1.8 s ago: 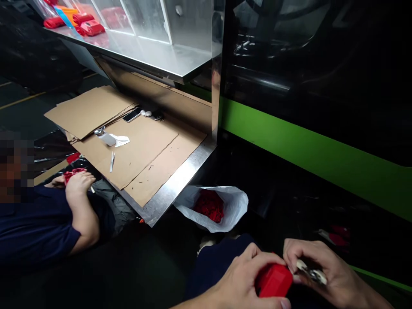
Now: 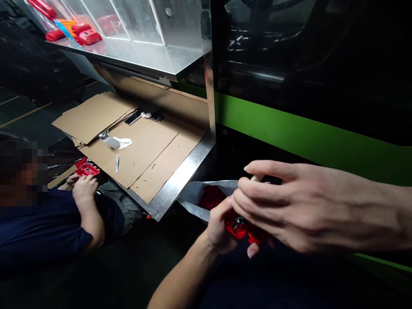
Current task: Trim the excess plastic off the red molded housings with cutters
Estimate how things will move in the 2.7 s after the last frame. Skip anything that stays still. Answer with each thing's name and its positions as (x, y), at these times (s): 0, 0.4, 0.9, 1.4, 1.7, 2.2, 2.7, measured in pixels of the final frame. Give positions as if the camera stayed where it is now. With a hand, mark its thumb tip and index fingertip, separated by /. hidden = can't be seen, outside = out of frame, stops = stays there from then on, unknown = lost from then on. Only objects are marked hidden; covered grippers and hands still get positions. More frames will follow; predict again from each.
red molded plastic housing: (242, 228) (238, 232) (243, 238) (253, 241) (237, 202) (250, 201) (211, 197)
white-handled cutters: (239, 221) (235, 224) (238, 229) (247, 231) (278, 234) (294, 224) (293, 187)
left hand: (234, 194)/(267, 212) (231, 197)/(253, 208) (237, 208)/(246, 226) (244, 204)/(270, 235) (225, 187)/(238, 172) (252, 203)/(249, 185) (190, 185)/(207, 166)
right hand: (257, 233)/(251, 217) (248, 246)/(245, 224) (247, 236)/(239, 219) (257, 241)/(256, 229) (265, 231)/(262, 211) (279, 207)/(290, 213) (284, 190)/(289, 187)

